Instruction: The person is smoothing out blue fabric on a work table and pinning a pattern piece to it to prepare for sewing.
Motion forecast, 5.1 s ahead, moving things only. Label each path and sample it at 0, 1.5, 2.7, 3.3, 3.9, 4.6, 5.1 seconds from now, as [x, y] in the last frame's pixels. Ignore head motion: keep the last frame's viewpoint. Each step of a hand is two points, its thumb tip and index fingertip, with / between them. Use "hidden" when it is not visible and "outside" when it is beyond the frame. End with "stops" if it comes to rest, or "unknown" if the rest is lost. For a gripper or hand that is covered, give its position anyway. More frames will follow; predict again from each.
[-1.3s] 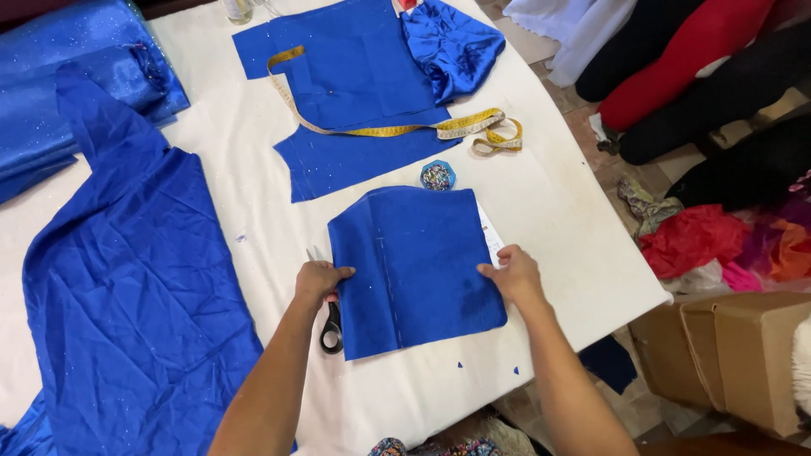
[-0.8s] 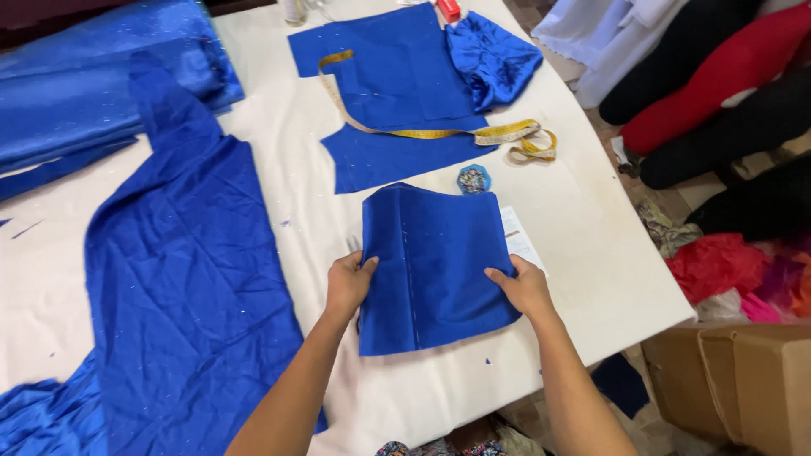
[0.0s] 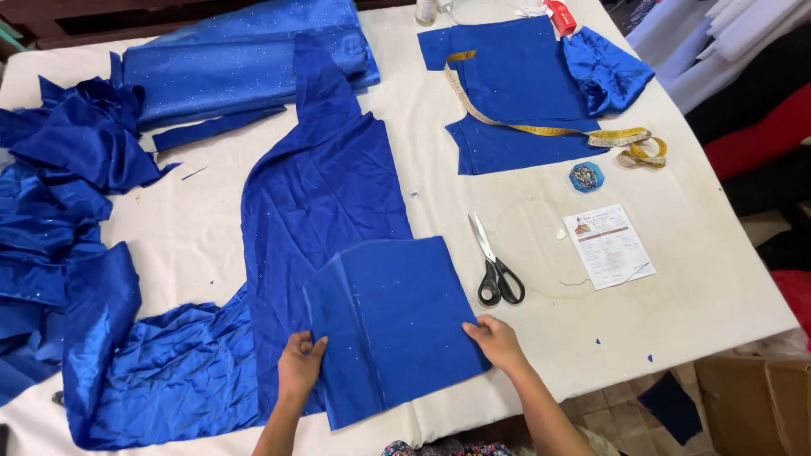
blue fabric sleeve pattern piece: [393, 327] [395, 307] [395, 307] [395, 307] [395, 306] [393, 309] [395, 303]
small blue pin container: [585, 177] [450, 190] stops
straight pin: hidden hidden hidden hidden [471, 205] [451, 243] [449, 245]
left hand: [324, 338]/[314, 337] [466, 319]/[465, 299] [438, 243]/[436, 242] [433, 246]/[432, 246] [437, 248]/[434, 244] [443, 247]/[438, 246] [444, 247]/[439, 245]
right hand: [464, 325]/[471, 335] [457, 204]/[458, 200] [449, 193]/[452, 197] [450, 189]/[449, 189] [469, 198]/[467, 197] [453, 249]/[455, 251] [450, 250]/[453, 253]

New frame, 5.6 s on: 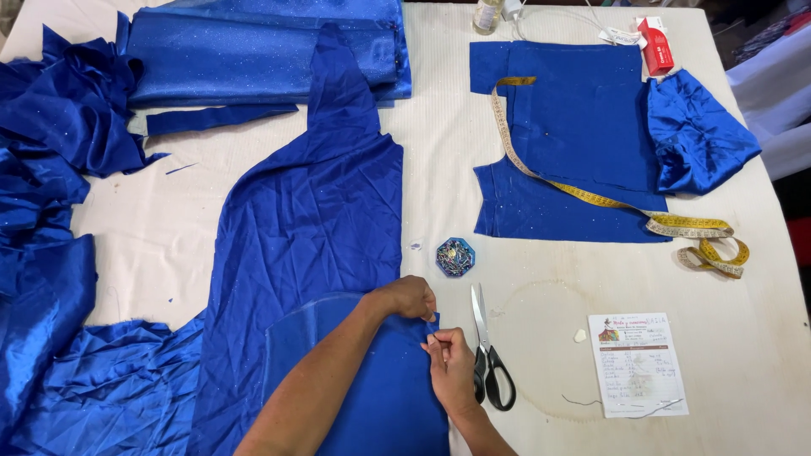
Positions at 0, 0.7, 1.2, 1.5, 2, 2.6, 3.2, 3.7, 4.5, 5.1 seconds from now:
blue fabric sleeve pattern piece: [356, 379] [358, 379] [359, 378] [358, 378] [359, 378] [359, 379] [355, 387] [357, 387] [348, 405] [350, 397]
black-handled scissors: [485, 350] [485, 350] [485, 350] [485, 350] [485, 350] [541, 352] [527, 362] stops
left hand: [433, 323]/[427, 319] [436, 324]/[430, 320] [417, 331]/[419, 324] [416, 329]/[416, 317] [416, 329]/[418, 324] [428, 331]/[421, 321] [363, 317]/[369, 294] [285, 329]/[283, 316] [273, 376]/[273, 372] [271, 369]/[275, 368]
right hand: [430, 339]/[432, 340] [432, 336]/[434, 340] [442, 331]/[439, 334] [439, 331]/[438, 335] [437, 339]/[445, 330] [521, 317]/[517, 309] [447, 258]/[453, 257] [459, 244]/[458, 242] [339, 350]/[340, 342] [285, 365]/[290, 360]

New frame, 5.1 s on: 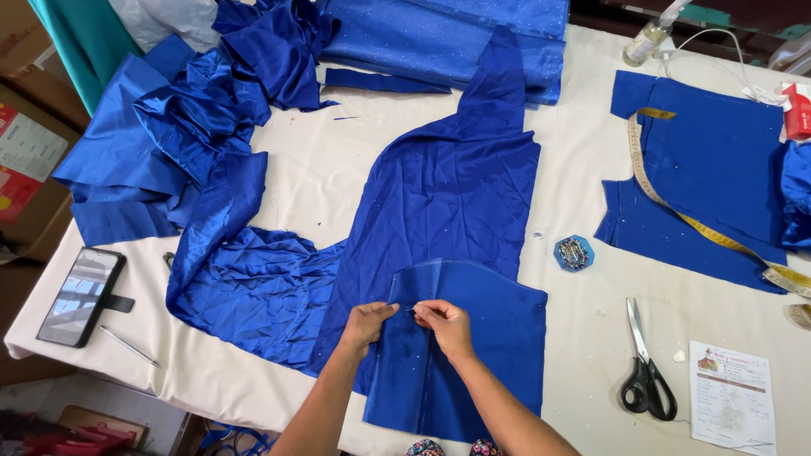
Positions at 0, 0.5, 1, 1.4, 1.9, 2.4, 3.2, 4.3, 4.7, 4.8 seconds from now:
left hand: [394, 309]/[394, 310] [396, 311]/[395, 310] [397, 309]/[389, 308] [400, 309]/[394, 307] [390, 308]/[391, 312] [396, 380]/[391, 378] [411, 391]/[372, 370] [390, 383]/[359, 393] [385, 392]/[373, 393] [386, 393]/[376, 394]
right hand: [415, 307]/[418, 304] [407, 318]/[413, 314] [414, 314]/[414, 313] [413, 315]/[412, 316] [410, 321]/[416, 289] [579, 260]/[581, 256] [576, 247]/[577, 246] [404, 394]/[400, 393] stops

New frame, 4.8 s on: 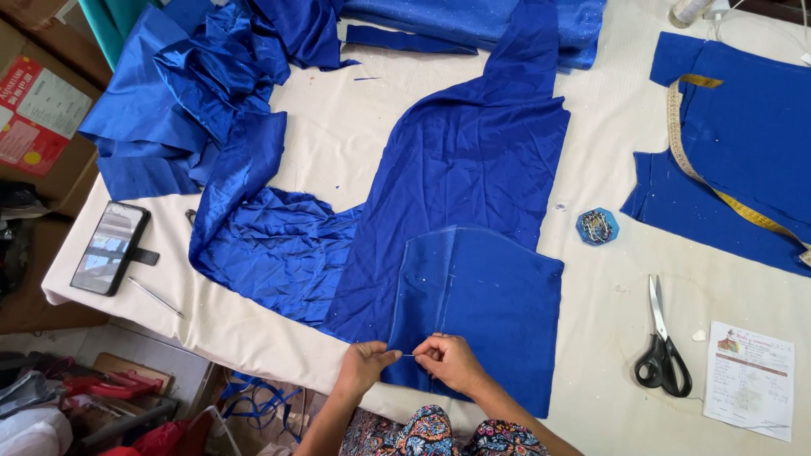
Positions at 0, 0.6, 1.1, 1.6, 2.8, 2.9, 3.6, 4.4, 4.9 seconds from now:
left hand: [400, 352]/[389, 353] [399, 353]/[388, 349] [390, 353]/[384, 342] [388, 355]/[383, 345] [502, 418]/[485, 407] [510, 419]/[497, 410] [536, 410]/[527, 413] [529, 403]/[531, 406] [534, 403]/[528, 404]
right hand: [415, 357]/[414, 357] [410, 358]/[408, 356] [415, 355]/[417, 355] [417, 351]/[419, 347] [596, 236]/[598, 239] [599, 234]/[599, 238] [617, 241]/[623, 239] [558, 259]/[566, 264] [562, 333]/[566, 321]

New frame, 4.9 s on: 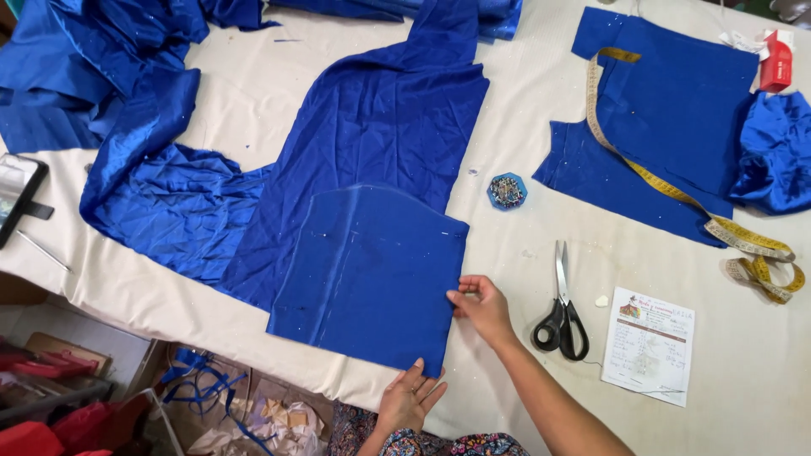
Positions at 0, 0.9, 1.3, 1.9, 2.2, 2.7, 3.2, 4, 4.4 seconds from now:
straight pin: hidden hidden hidden [428, 329] [428, 337] [424, 347] [431, 340] [421, 355] [422, 357]
left hand: [422, 360]/[422, 364] [422, 358]/[421, 364] [420, 356]/[422, 359] [424, 349]/[425, 349] [430, 351]/[428, 349] [430, 354]/[429, 352] [431, 355]/[428, 352] [410, 350]/[415, 350] [410, 351]/[414, 349]
right hand: [451, 288]/[460, 279] [452, 238]/[458, 235] [469, 275]/[462, 262] [430, 333]/[427, 323] [428, 341]/[429, 337] [425, 351]/[424, 347] [434, 344]/[432, 342] [423, 362]/[430, 362] [420, 361]/[428, 360]

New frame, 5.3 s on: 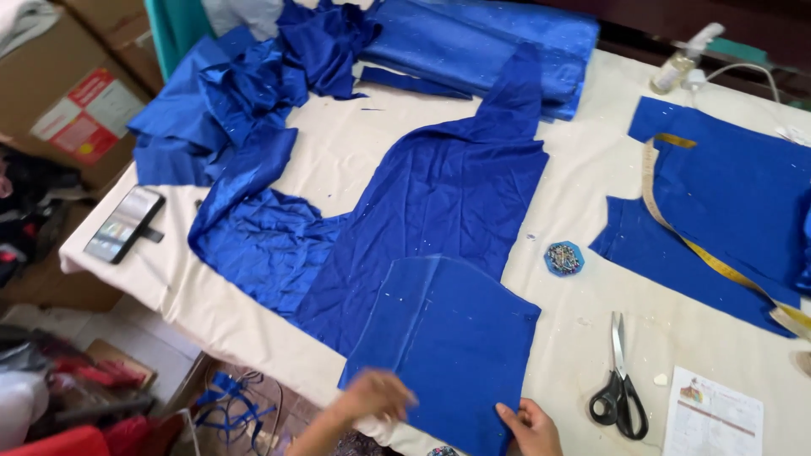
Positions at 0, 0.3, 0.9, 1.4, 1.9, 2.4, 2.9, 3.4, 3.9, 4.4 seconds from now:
blue fabric sleeve pattern piece: [446, 355] [447, 352] [468, 299] [404, 269] [417, 294] [401, 282] [409, 287] [393, 286] [388, 282] [387, 281]
left hand: [398, 394]/[407, 398] [384, 326]/[370, 323] [352, 265]/[364, 278] [325, 234]/[340, 253] [360, 266]/[362, 263] [324, 291]/[321, 285] [321, 306]/[320, 298] [306, 301]/[300, 292] stops
right hand: [498, 401]/[501, 406] [512, 388]/[517, 399] [474, 277]/[488, 278] [337, 289]/[350, 284] [466, 327]/[481, 334] [454, 331]/[472, 336] [448, 375]/[463, 383] [433, 369]/[445, 375] [427, 356]/[440, 366] [427, 350]/[441, 357]

